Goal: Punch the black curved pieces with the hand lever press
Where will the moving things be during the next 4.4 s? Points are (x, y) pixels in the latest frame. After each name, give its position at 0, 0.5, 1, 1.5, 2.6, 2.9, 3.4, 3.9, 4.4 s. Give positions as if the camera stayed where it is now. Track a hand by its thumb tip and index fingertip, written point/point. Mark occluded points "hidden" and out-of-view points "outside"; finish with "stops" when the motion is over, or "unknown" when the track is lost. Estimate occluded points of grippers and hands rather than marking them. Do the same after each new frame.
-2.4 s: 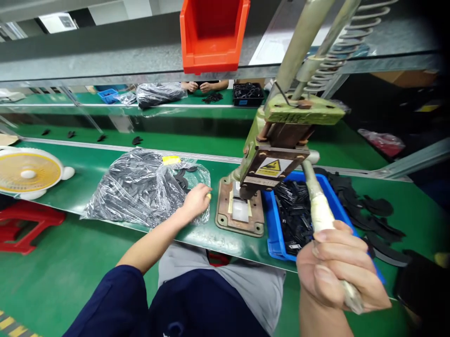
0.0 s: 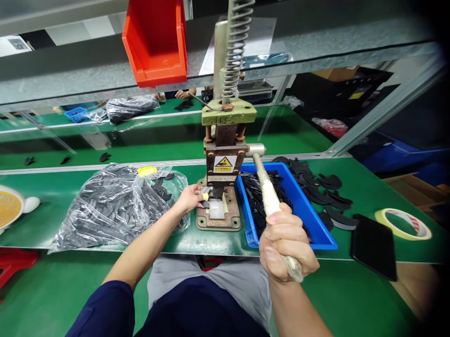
black curved piece: hidden hidden hidden hidden (180, 196) (179, 195) (180, 202) (186, 197) (204, 197)
left hand: (211, 197)/(205, 192) (207, 200)/(206, 195) (210, 199)/(205, 195) (197, 193)/(195, 190) (176, 192)/(174, 190) (171, 199)/(171, 187) (176, 200)/(179, 198) (193, 198)/(188, 189) (211, 195)/(206, 191)

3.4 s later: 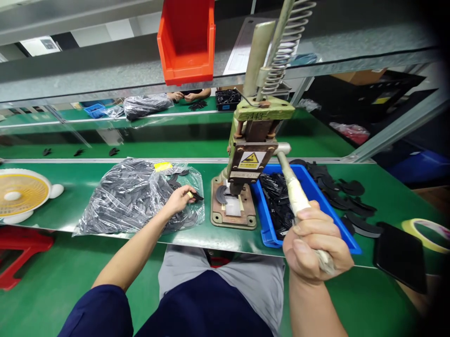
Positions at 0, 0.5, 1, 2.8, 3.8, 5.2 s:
tape-wrapped press lever: (297, 195) (299, 195) (302, 194) (304, 195) (398, 144) (398, 144)
small black plastic clip: hidden hidden hidden (235, 191) (232, 204) hidden
black curved piece: (220, 195) (220, 195) (220, 195) (228, 190) (218, 199) (145, 150)
black curved piece: (196, 197) (203, 192) (221, 193) (226, 194) (218, 204) (148, 152)
left hand: (193, 194)/(196, 194) (211, 194)/(205, 185) (228, 192)/(222, 188) (225, 194)/(222, 190) (221, 206)/(219, 200) (147, 155)/(146, 153)
right hand: (292, 236)/(301, 247) (292, 238)/(301, 247) (290, 238)/(301, 247) (291, 239)/(304, 248) (229, 206)/(228, 210) unknown

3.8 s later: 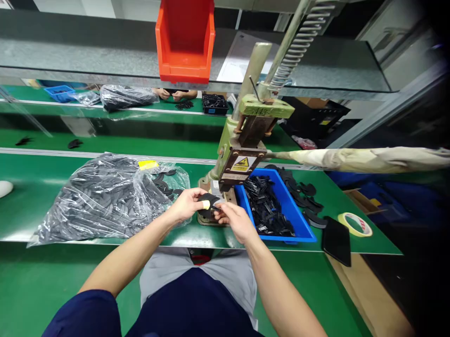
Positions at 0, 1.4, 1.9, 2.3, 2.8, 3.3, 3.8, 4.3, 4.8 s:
black curved piece: (210, 199) (127, 145) (118, 142) stops
black curved piece: (208, 204) (131, 148) (122, 146) hidden hidden hidden hidden hidden hidden
small black plastic clip: hidden hidden hidden hidden hidden hidden (261, 202) (235, 217) (218, 234)
left hand: (212, 206)/(209, 200) (130, 151)/(128, 148) (121, 139)/(117, 139) (139, 143)/(136, 139) (170, 196)/(176, 196) (175, 193)/(180, 190) (179, 194)/(176, 190) (202, 213)/(207, 207) (213, 230)/(218, 230)

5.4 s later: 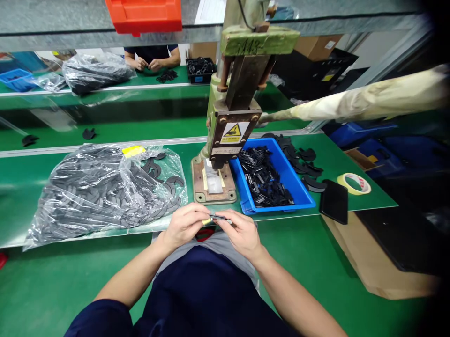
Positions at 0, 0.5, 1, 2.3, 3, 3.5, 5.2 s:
tape-wrapped press lever: (362, 101) (362, 101) (362, 101) (362, 101) (275, 163) (277, 163) (279, 165)
small black plastic clip: (218, 218) (218, 222) (215, 224) (212, 172) (211, 172) hidden hidden
black curved piece: hidden hidden hidden hidden hidden (177, 182) (203, 173)
left hand: (207, 219)/(212, 220) (207, 224)/(211, 224) (209, 222)/(217, 218) (202, 177)/(211, 177) (202, 180)/(212, 178) (170, 184)/(175, 178) (210, 174)/(202, 172)
right hand: (218, 220)/(213, 215) (215, 225)/(212, 220) (217, 219)/(215, 220) (362, 160)/(330, 142) (275, 200)/(279, 212) stops

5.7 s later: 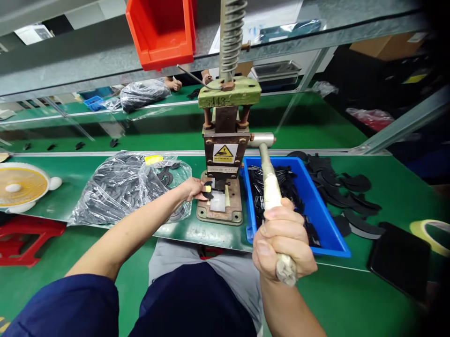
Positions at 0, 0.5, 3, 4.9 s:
black curved piece: (208, 191) (207, 192) (216, 185) hidden

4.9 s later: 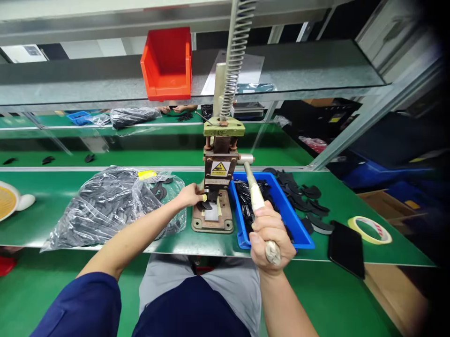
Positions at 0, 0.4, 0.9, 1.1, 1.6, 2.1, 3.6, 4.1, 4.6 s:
tape-wrapped press lever: (257, 197) (287, 178) (310, 158) stops
small black plastic clip: (213, 197) (203, 201) (189, 208) (190, 217) (196, 221) (196, 228) hidden hidden hidden
black curved piece: hidden (204, 199) (197, 208) (196, 215) (201, 223) (201, 229) (126, 158) (120, 156) (114, 151)
black curved piece: hidden (203, 204) (200, 211) (200, 219) (205, 226) (205, 232) (129, 161) (122, 158) hidden
right hand: (250, 231)/(257, 240) (265, 185)/(289, 174) (214, 212)/(214, 202) (208, 217)/(205, 212) (212, 220)/(210, 218) (212, 227)/(211, 225) unknown

